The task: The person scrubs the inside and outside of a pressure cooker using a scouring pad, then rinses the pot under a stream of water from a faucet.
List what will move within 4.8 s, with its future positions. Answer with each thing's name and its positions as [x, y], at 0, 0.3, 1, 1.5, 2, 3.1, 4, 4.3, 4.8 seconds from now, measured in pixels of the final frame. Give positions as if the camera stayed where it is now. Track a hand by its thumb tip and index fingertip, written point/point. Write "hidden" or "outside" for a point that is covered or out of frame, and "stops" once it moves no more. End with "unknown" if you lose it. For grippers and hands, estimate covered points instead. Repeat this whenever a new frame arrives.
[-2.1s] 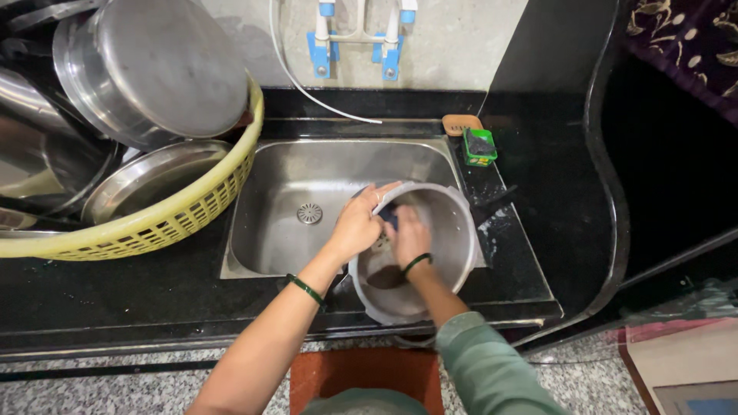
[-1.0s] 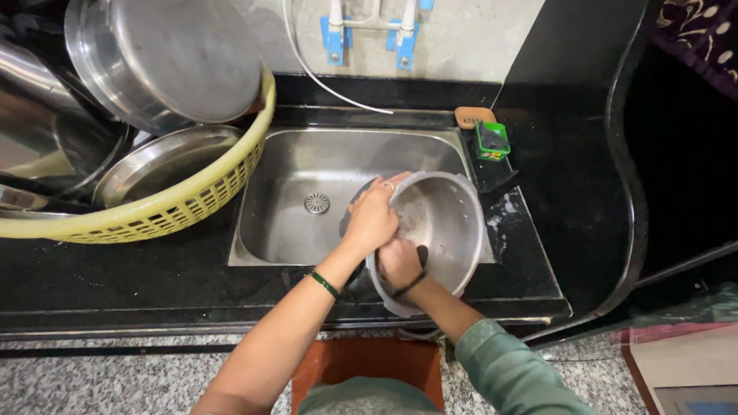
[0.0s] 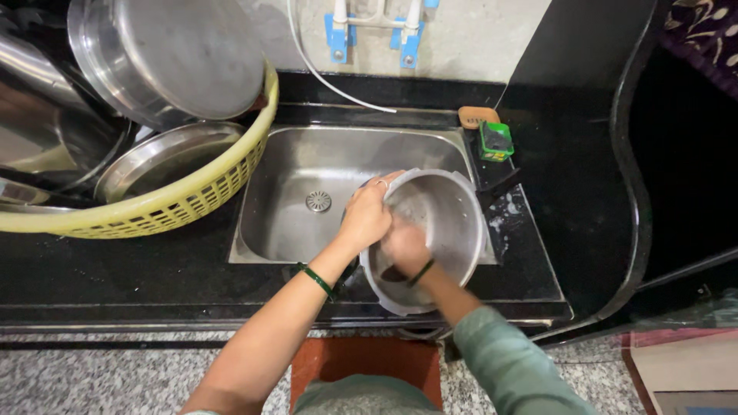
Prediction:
aluminium pressure cooker: [420, 240] [421, 242] [424, 244] [425, 241] [428, 241] [408, 250] [417, 248] stops
small dark blue scrubber: [406, 213] [406, 213] [407, 212] [407, 219] [407, 226] [374, 237] hidden hidden hidden
left hand: [376, 207]/[404, 174] [379, 207]/[404, 175] [382, 209]/[412, 176] [389, 204]/[415, 173] [392, 206]/[421, 174] [374, 208]/[404, 176] [404, 203]/[435, 176] [402, 204]/[440, 179] [395, 203]/[434, 180]
right hand: [383, 235]/[380, 222] [381, 229]/[379, 218] [392, 225]/[399, 214] [391, 244]/[393, 234] [400, 239]/[406, 227] [366, 266]/[365, 254] [383, 248]/[384, 244] [377, 243]/[383, 237] [387, 243]/[390, 233]

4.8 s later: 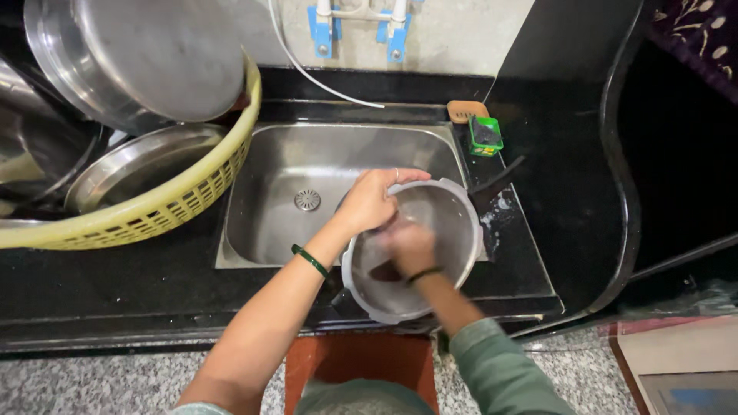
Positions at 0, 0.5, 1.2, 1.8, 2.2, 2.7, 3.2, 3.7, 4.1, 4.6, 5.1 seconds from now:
aluminium pressure cooker: [411, 249] [409, 249] [405, 242] [378, 230] [360, 211] [364, 207] [381, 213] [390, 187] [385, 195] [364, 215] [368, 195]
small dark blue scrubber: hidden [395, 220] [398, 219] [387, 211] [389, 187] [390, 189] [391, 190] [392, 191] [392, 192] [388, 183] [393, 179]
blue tap handle: [397, 46] [397, 46] [397, 46] [397, 46] [397, 46] [397, 46] [382, 72] [397, 54] stops
left hand: [384, 205]/[423, 180] [389, 198]/[425, 172] [383, 194]/[417, 168] [341, 199]/[362, 165] [322, 200]/[331, 168] [328, 201]/[334, 177] [346, 226]/[343, 201] [358, 204]/[356, 181] [354, 213]/[352, 189] [329, 226]/[319, 211] [376, 168]/[381, 170]
right hand: [377, 243]/[380, 233] [389, 236]/[399, 232] [388, 235]/[401, 232] [394, 211]/[380, 208] [400, 165]/[375, 181] [387, 126]/[398, 112] [378, 115]/[376, 96] [394, 179]/[394, 171] [398, 184]/[390, 183] [394, 170]/[385, 172] [402, 166]/[390, 166]

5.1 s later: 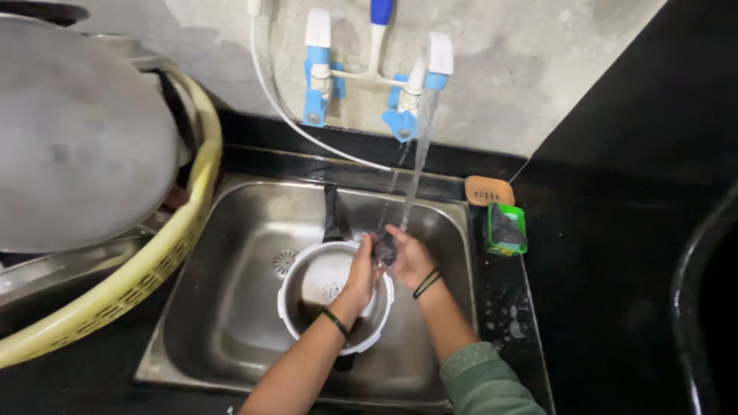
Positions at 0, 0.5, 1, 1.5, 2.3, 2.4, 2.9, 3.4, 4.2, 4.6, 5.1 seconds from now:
small dark blue scrubber: [385, 248] [393, 239] [385, 240] [381, 257] [369, 257] [367, 257] [359, 257] [396, 244] [393, 257] [445, 204] [491, 190]
left hand: [365, 237]/[373, 233] [375, 217]/[398, 227] [362, 237]/[362, 232] [316, 281]/[320, 274] [332, 286]/[336, 281] [340, 286]/[343, 280] [346, 246]/[368, 251] [391, 229]/[395, 233] [363, 250]/[366, 242] [393, 239]/[401, 241] [390, 249]/[398, 250]
right hand: [398, 233]/[385, 228] [407, 232]/[401, 227] [384, 237]/[382, 233] [380, 241]/[370, 237] [386, 233]/[379, 229] [389, 230]/[379, 233] [383, 234]/[367, 232] [403, 222]/[396, 215] [395, 220]/[394, 229] [433, 207]/[434, 196] [383, 140]/[388, 100]

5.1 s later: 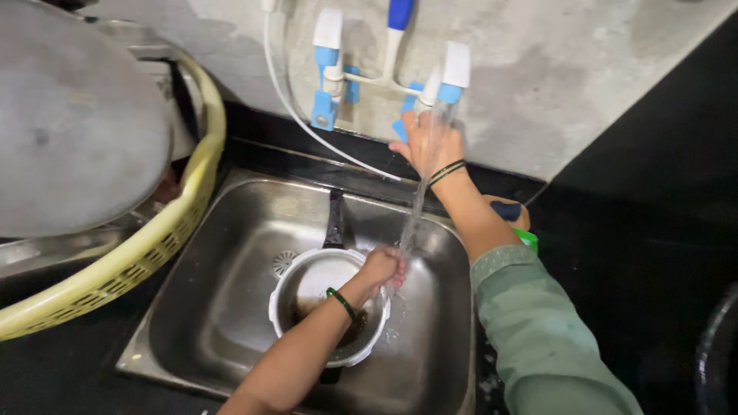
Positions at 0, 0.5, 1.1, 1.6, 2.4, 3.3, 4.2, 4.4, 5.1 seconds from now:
aluminium pressure cooker: [330, 307] [330, 307] [342, 305] [345, 283] [376, 310] [344, 303] [338, 324] [331, 326] [326, 309]
flat grey scouring pad: [514, 260] [514, 260] [514, 260] [514, 260] [512, 248] [416, 289] [348, 317] [348, 314] [362, 280]
blue tap handle: [407, 128] [419, 141] stops
left hand: [394, 263]/[402, 265] [349, 237]/[348, 236] [335, 255]/[318, 249] [285, 277]/[298, 275] [321, 298]/[323, 269] [288, 297]/[288, 292] [296, 295]/[295, 299] [328, 330]/[298, 288] [336, 353]/[304, 289]
right hand: [396, 153]/[405, 113] [393, 234]/[381, 233] [392, 321]/[394, 290] [393, 308]/[366, 285] [505, 261]/[512, 238] [430, 299]/[427, 275] [356, 340]/[345, 310] [346, 333]/[342, 312] [348, 298]/[353, 286]

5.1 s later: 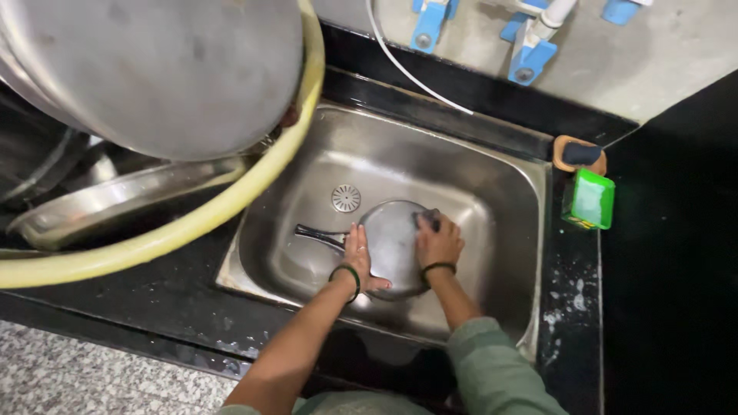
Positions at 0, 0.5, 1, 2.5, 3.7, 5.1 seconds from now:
aluminium pressure cooker: [397, 248] [407, 243] [418, 237] [409, 233] [422, 224] [412, 250]
flat grey scouring pad: [428, 220] [371, 228] [421, 204] [444, 205] [400, 215] [472, 225]
left hand: [389, 288]/[356, 226] [386, 284]/[354, 235] [382, 273]/[363, 233] [413, 273]/[398, 222] [412, 270]/[374, 219] [359, 223]/[376, 244]
right hand: [405, 238]/[409, 226] [386, 235]/[375, 222] [406, 229]/[401, 207] [438, 227]/[431, 213] [399, 223]/[391, 211] [451, 231]/[471, 227]

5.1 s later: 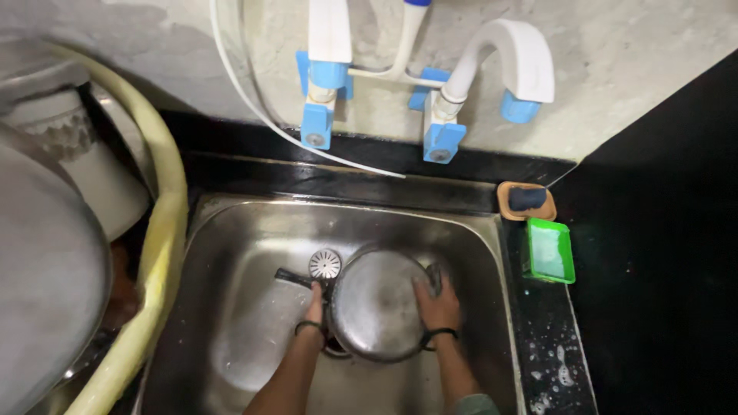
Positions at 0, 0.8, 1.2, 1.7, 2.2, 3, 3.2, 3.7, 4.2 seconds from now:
aluminium pressure cooker: [378, 304] [387, 333] [409, 359] [411, 338] [420, 370] [418, 335] [411, 327] [414, 329] [415, 334]
flat grey scouring pad: [434, 279] [430, 329] [416, 311] [424, 337] [465, 306] [502, 301] [444, 303] [477, 271] [471, 277]
left hand: [317, 282]/[340, 299] [343, 270]/[356, 274] [379, 277]/[382, 289] [391, 259]/[394, 271] [439, 320]/[431, 308] [410, 291]/[403, 306] [404, 284]/[398, 287] [403, 281]/[397, 291] [405, 282]/[398, 297]
right hand: [414, 282]/[435, 270] [402, 352]/[418, 320] [397, 332]/[407, 302] [396, 366]/[406, 324] [442, 315]/[455, 298] [469, 311]/[495, 294] [426, 327]/[449, 291] [464, 273]/[474, 257] [453, 282]/[462, 270]

